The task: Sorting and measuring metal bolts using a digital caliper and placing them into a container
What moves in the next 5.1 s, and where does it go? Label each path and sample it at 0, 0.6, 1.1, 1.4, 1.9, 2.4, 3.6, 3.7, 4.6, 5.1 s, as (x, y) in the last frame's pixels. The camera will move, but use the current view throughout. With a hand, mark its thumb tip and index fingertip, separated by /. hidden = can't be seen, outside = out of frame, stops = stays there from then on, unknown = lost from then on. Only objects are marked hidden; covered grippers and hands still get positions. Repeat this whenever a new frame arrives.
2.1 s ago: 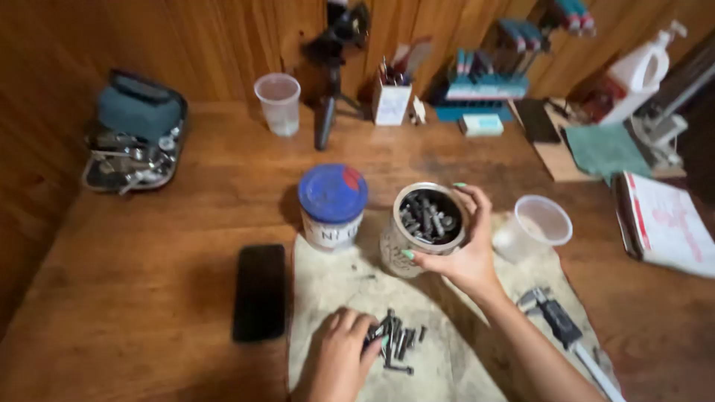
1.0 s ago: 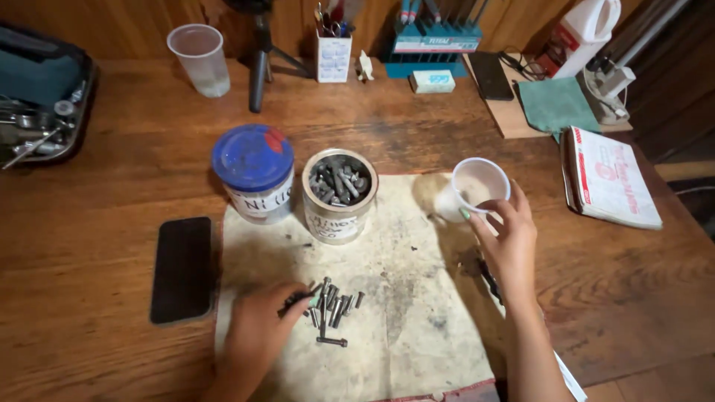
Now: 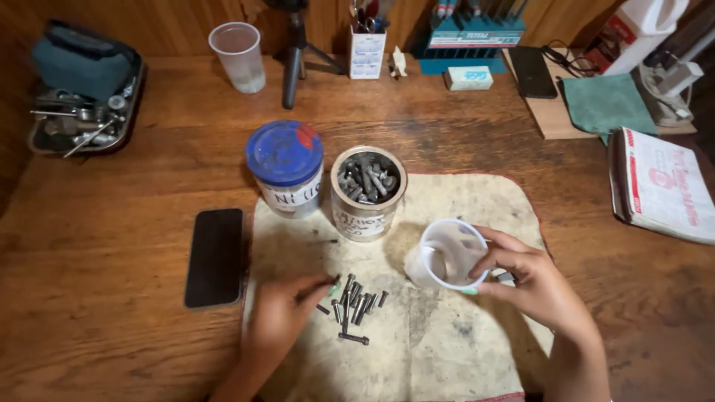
translucent plastic cup: (447, 256) (459, 234) (480, 213) stops
handful of thin bolts: (356, 304) (356, 304) (356, 304) (356, 304) (356, 304) (351, 314) (328, 294) (321, 285) (317, 286) (316, 289)
left hand: (329, 290)/(333, 278) (453, 263)/(472, 252) (322, 316)/(321, 308) (309, 305)/(320, 291) (332, 318)/(336, 312) (312, 263)/(325, 250) (302, 273)/(331, 266) (299, 273)/(321, 261) (294, 269)/(316, 258) (298, 271)/(320, 266)
right hand: (471, 292)/(474, 282) (475, 268)/(477, 255) (500, 239)/(503, 223) (377, 318)/(377, 337) (445, 233)/(453, 249) (357, 321)/(334, 301) (316, 293)/(302, 276) (320, 287)/(308, 264) (316, 288)/(314, 265) (327, 311)/(333, 302)

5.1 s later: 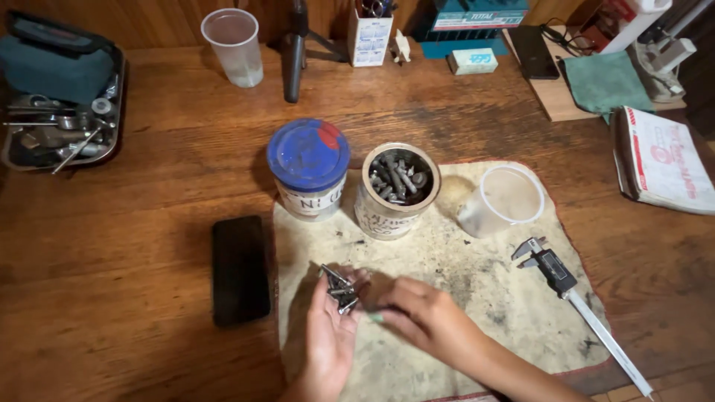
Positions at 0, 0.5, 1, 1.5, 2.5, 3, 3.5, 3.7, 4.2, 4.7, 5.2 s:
labelled metal tin can: (397, 191) (397, 191) (397, 191) (397, 191) (397, 191) (398, 188) (421, 208) (429, 219) (425, 218) (422, 227) (422, 235)
translucent plastic cup: (503, 201) (503, 201) (503, 201) (504, 211) (561, 181) (545, 178) stops
handful of thin bolts: (341, 290) (439, 231) hidden hidden hidden hidden hidden hidden hidden hidden hidden
heap of assorted bolts: (400, 179) (400, 179) (400, 179) (400, 179) (400, 179) (400, 177) (422, 209) (445, 229) hidden hidden hidden
left hand: (326, 276)/(347, 268) (466, 251)/(448, 231) (496, 202)/(498, 199) (525, 220)/(555, 172) (553, 199)/(611, 114) (437, 223)/(353, 166) (437, 233)/(399, 183) (425, 249)/(446, 204) (450, 268)/(468, 252) (452, 278)/(474, 274) (432, 273)/(478, 287)
right hand: (377, 319)/(379, 309) (570, 263)/(572, 256) (629, 296)/(622, 297) (656, 318)/(648, 318) (636, 324)/(630, 316) (398, 232)/(429, 147) (415, 240)/(440, 164) (449, 243)/(447, 178) (460, 212)/(434, 182) (461, 237)/(429, 196) (463, 254)/(433, 192)

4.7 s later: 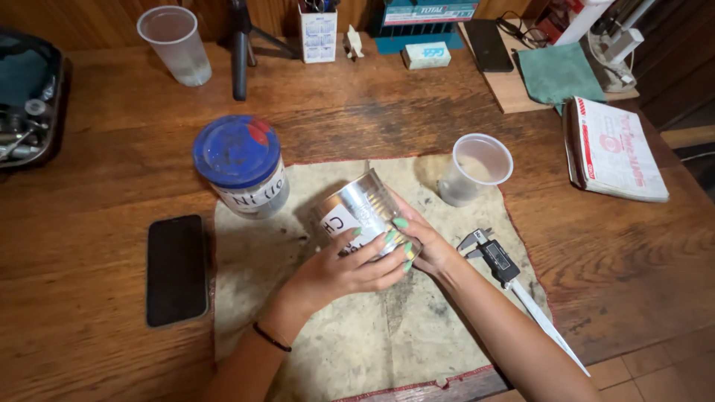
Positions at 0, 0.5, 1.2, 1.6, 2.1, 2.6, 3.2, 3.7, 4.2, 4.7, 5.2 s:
labelled metal tin can: (364, 218) (363, 225) (376, 228) (369, 229) (359, 235) (371, 243) (387, 241) (403, 228) (409, 224) (440, 236) (472, 246)
heap of assorted bolts: hidden hidden (387, 290) (389, 300) (392, 304) (383, 309) (382, 310) (366, 299) (366, 291) (364, 282) (367, 277)
left hand: (387, 267)/(408, 262) (367, 262)/(410, 275) (333, 229)/(357, 202) (359, 240)/(337, 206) (367, 288)/(317, 212) (309, 233)/(328, 247) (323, 220)/(343, 236) (344, 201)/(358, 217) (332, 222)/(348, 222) (348, 231)/(351, 229) (338, 221)/(355, 218)
right hand: (399, 226)/(374, 187) (398, 243)/(376, 182) (390, 243)/(391, 177) (383, 270)/(383, 203) (372, 289)/(390, 190) (375, 297)/(402, 197) (389, 298)/(383, 257) (395, 288)/(394, 244) (402, 276)/(405, 235) (429, 290)/(434, 223) (443, 296)/(460, 242)

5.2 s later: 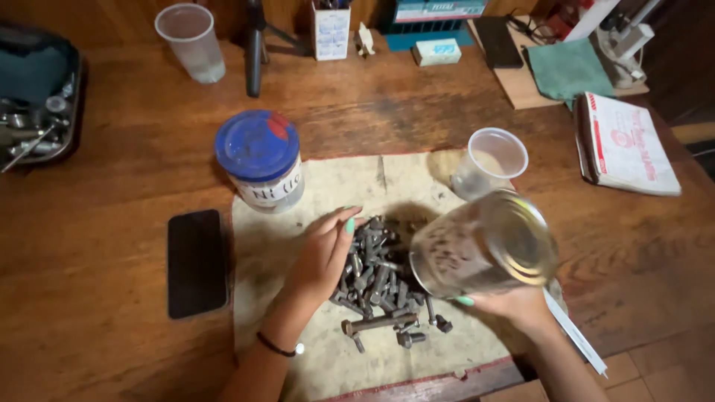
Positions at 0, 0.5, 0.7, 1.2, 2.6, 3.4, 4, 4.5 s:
labelled metal tin can: (483, 246) (493, 234) (482, 228) (450, 243) (378, 133) (361, 159) stops
thick silver hex bolt: hidden hidden hidden hidden (403, 240) (403, 240) (410, 237) (441, 142)
left hand: (350, 221)/(366, 218) (346, 231)/(353, 217) (345, 238)/(354, 213) (342, 235)/(352, 212) (411, 146)/(321, 71) (345, 207)/(379, 125) (378, 196)/(397, 110) (356, 258)/(374, 253)
right hand: (454, 296)/(471, 242) (470, 296)/(487, 246) (474, 278)/(492, 222) (430, 303)/(504, 217) (471, 163)/(419, 190) (440, 225)/(424, 206) (434, 239)/(422, 220) (437, 160)/(434, 131)

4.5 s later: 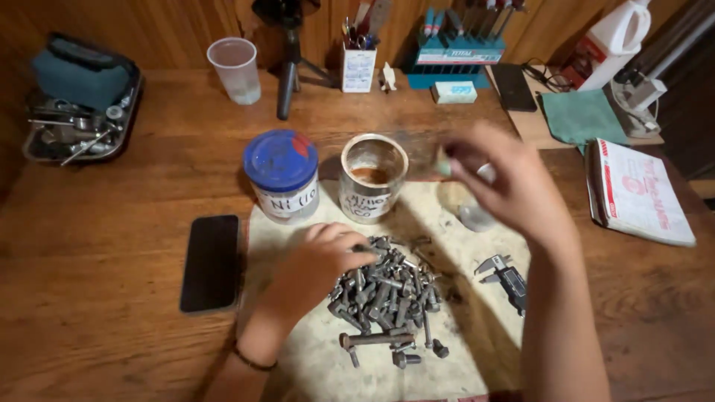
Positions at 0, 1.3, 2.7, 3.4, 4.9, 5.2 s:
left hand: (356, 262)/(373, 260) (380, 228)/(387, 216) (386, 273)/(396, 261) (360, 190)/(361, 174) (356, 202)/(351, 222) (345, 241)/(344, 240)
right hand: (438, 175)/(436, 148) (425, 239)/(423, 225) (424, 176)/(414, 160) (360, 281)/(348, 282) (370, 225)/(367, 190) (392, 158)/(399, 133)

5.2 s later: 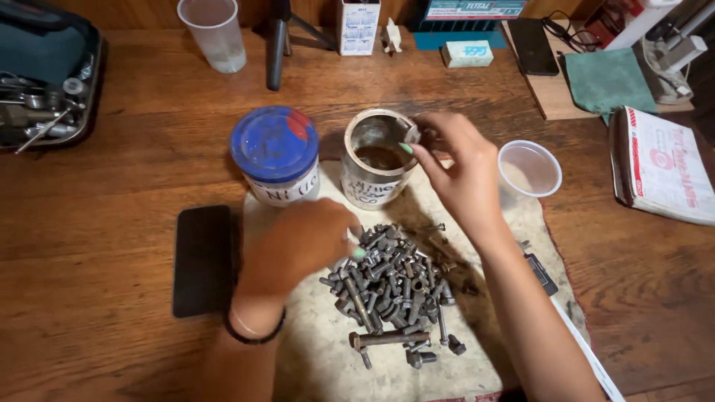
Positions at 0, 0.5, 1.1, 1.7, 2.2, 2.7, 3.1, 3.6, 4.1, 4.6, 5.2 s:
long rusty flange bolt: (389, 338) (389, 338) (389, 338) (389, 338) (389, 338) (364, 335) (365, 290) (367, 176) hidden hidden hidden
long steel bolt: (357, 301) (357, 301) (357, 301) (357, 301) (370, 255) (385, 196) hidden hidden hidden hidden hidden
left hand: (353, 242)/(351, 240) (361, 233)/(358, 228) (363, 155)/(366, 143) (372, 145)/(369, 130) (357, 142)/(369, 126) (435, 339)/(440, 340) (448, 343)/(449, 335) (387, 164)/(380, 165) (361, 214)/(357, 226) (364, 219)/(360, 218) (400, 216)/(397, 196)
right hand: (406, 148)/(415, 117) (375, 270)/(363, 270) (381, 274)/(365, 274) (398, 157)/(401, 125) (372, 311)/(361, 336) (406, 188)/(401, 169) (392, 158)/(398, 120) (410, 214)/(389, 189) (398, 147)/(410, 99) (412, 170)/(411, 152) (425, 225)/(419, 208)

